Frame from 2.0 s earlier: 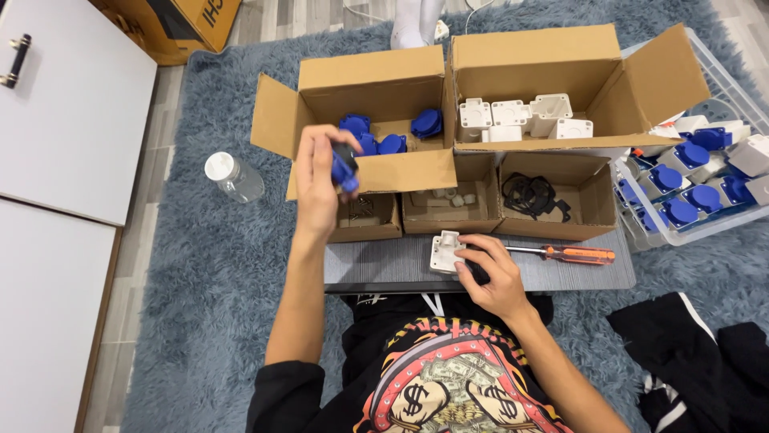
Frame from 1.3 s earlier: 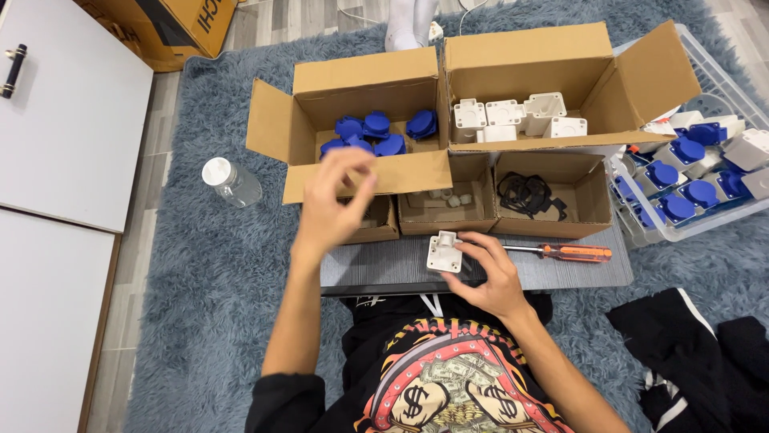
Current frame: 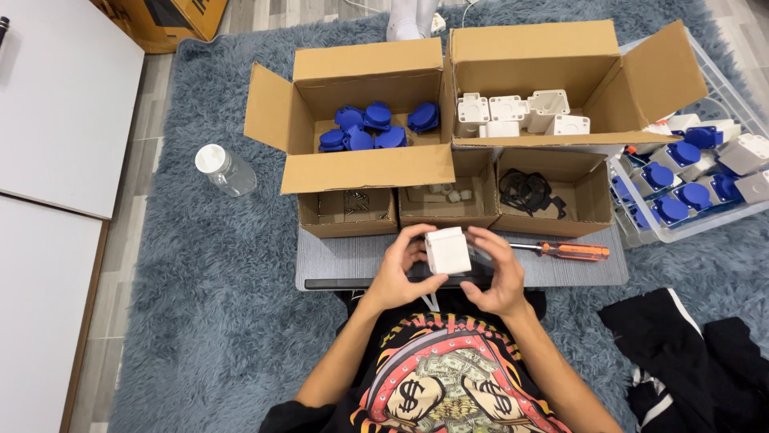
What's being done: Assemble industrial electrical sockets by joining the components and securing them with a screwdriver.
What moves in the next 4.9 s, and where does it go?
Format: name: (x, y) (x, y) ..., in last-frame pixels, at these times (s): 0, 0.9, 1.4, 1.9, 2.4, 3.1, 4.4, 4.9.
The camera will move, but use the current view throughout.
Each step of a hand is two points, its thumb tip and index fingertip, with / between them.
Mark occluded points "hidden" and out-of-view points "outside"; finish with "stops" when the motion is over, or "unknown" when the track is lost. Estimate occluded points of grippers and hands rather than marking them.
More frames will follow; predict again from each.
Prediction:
left hand: (446, 279)/(433, 228) (449, 275)/(439, 225) (445, 279)/(439, 229) (442, 275)/(438, 232) (438, 265)/(439, 229) (441, 270)/(439, 230) stops
right hand: (459, 282)/(476, 240) (448, 271)/(470, 240) (445, 276)/(461, 245) (447, 280)/(463, 239) (442, 276)/(462, 231) (448, 276)/(464, 235) stops

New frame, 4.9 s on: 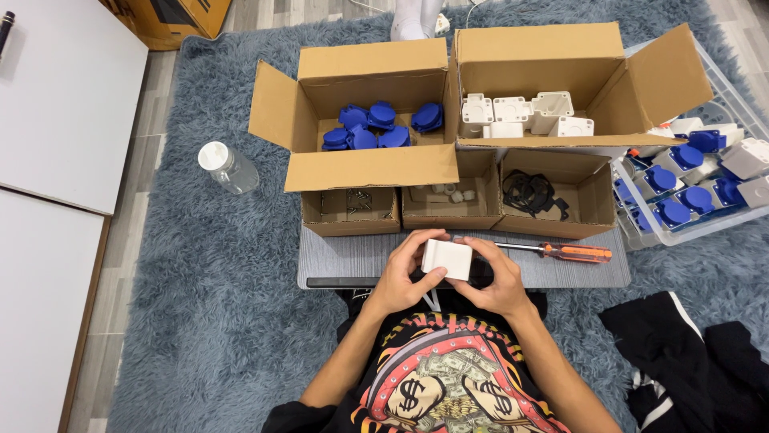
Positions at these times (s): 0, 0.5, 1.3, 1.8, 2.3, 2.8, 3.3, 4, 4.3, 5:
white socket housing: (447, 259) (447, 259) (447, 259) (447, 259) (447, 259) (446, 259) (447, 259) (451, 259) (468, 247) (539, 119)
right hand: (452, 275)/(467, 238) (450, 275)/(466, 238) (450, 275)/(467, 238) (450, 275)/(466, 238) (451, 275)/(466, 238) (450, 275)/(466, 238) (450, 275)/(466, 239) (450, 278)/(472, 248) (473, 267)/(492, 234) (639, 86)/(663, 51)

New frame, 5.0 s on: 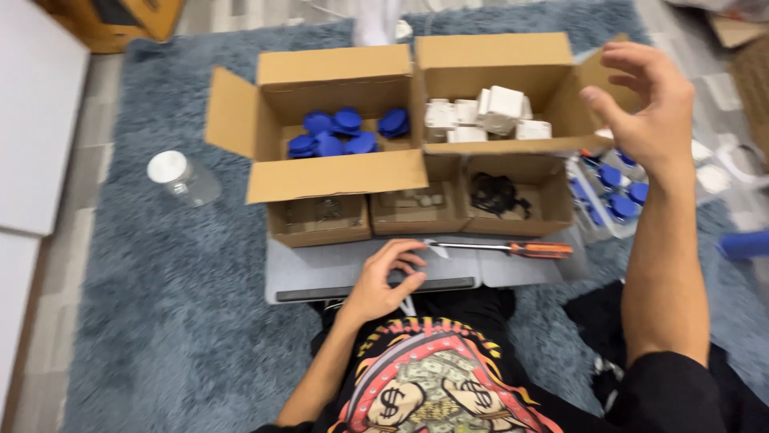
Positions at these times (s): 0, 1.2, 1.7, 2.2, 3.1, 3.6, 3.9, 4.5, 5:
assembled white and blue socket: hidden hidden (599, 196) (657, 181) (424, 259) stops
right hand: (588, 89)/(608, 57) (588, 197)/(594, 193) (582, 210)/(591, 199) (657, 188)/(676, 171) (431, 273)/(436, 246) stops

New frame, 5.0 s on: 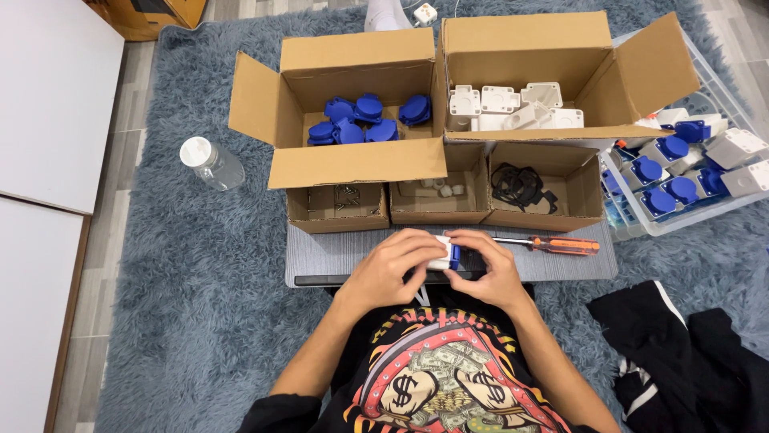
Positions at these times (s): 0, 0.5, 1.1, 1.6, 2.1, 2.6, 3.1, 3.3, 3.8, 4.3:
small white threaded cap: hidden hidden hidden (428, 249) (428, 248) (429, 247) (392, 229) (397, 223) (404, 223) (413, 205)
left hand: (427, 259)/(446, 255) (440, 259)/(438, 245) (436, 254)/(440, 244) (436, 254)/(438, 242) (431, 255)/(442, 247) (433, 255)/(432, 248) (380, 220)/(401, 216) (398, 225)/(403, 214) (405, 219)/(413, 209) (417, 212)/(426, 215)

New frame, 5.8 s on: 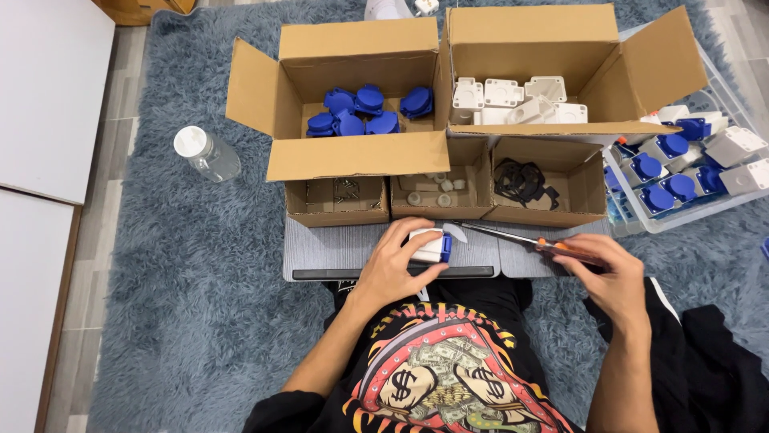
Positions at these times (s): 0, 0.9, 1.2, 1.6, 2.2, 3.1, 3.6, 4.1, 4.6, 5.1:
orange-handled screwdriver: (541, 244) (544, 259) stops
right hand: (557, 260)/(564, 246) (575, 265)/(579, 256) (575, 262)/(574, 253) (567, 265)/(561, 258) (567, 278)/(565, 257) (571, 256)/(552, 261) (564, 279)/(566, 261) (567, 272)/(565, 262) (567, 264)/(562, 259) (567, 261)/(557, 258)

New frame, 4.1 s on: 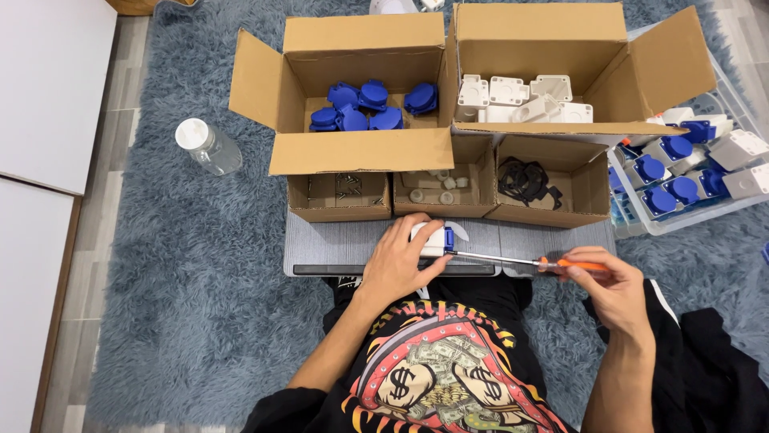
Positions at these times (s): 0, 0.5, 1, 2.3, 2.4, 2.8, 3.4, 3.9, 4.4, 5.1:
left hand: (448, 256)/(439, 224) (447, 256)/(440, 224) (448, 256)/(441, 224) (447, 257)/(440, 224) (445, 258)/(440, 223) (442, 257)/(436, 221) (443, 256)/(437, 221) (444, 256)/(437, 221) (448, 256)/(449, 249) (398, 220)/(387, 216)
right hand: (570, 272)/(567, 262) (569, 264)/(565, 258) (570, 261)/(560, 258) (570, 265)/(567, 259) (569, 272)/(569, 263) (570, 257)/(559, 256) (570, 269)/(564, 253) (575, 277)/(576, 266) (583, 280)/(585, 270) (584, 283)/(589, 266)

